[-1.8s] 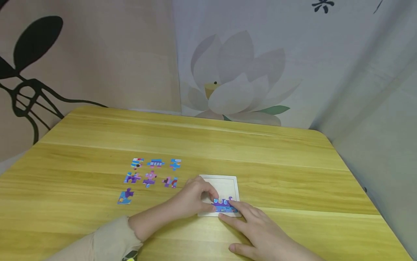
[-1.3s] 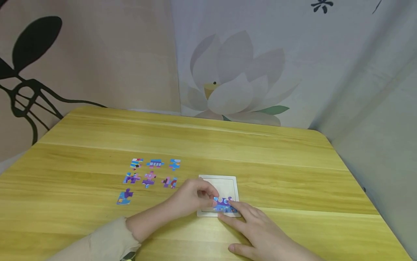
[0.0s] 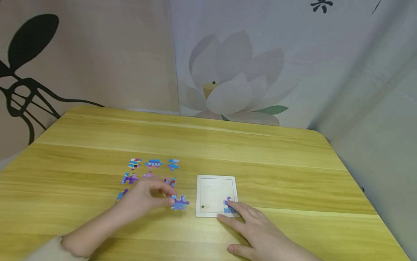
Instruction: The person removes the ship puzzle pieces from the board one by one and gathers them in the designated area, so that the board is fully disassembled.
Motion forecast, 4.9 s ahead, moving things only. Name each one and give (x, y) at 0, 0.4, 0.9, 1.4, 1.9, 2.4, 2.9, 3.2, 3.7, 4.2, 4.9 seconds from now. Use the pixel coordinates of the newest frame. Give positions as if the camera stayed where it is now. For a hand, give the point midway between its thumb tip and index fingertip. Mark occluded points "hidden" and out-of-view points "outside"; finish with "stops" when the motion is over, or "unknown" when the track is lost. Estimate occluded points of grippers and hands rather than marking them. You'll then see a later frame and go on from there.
blue and purple puzzle piece with portholes: (180, 203) (164, 201) (150, 200) (145, 199) stops
left hand: (172, 198) (156, 198) (143, 196) (139, 196) (139, 198) (138, 197) (141, 196) (154, 194) (183, 194) (204, 198) (222, 201)

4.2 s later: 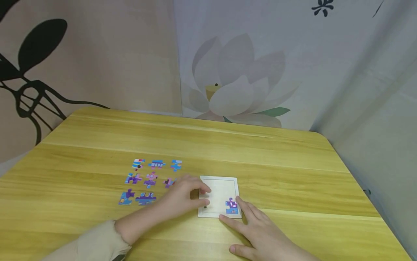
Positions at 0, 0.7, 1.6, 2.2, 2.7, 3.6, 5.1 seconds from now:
blue and purple corner puzzle piece: (232, 207) (232, 207) (232, 207) (232, 206) (231, 207) (209, 202) (167, 202)
left hand: (206, 198) (224, 201) (227, 205) (227, 204) (227, 202) (206, 195) (164, 197)

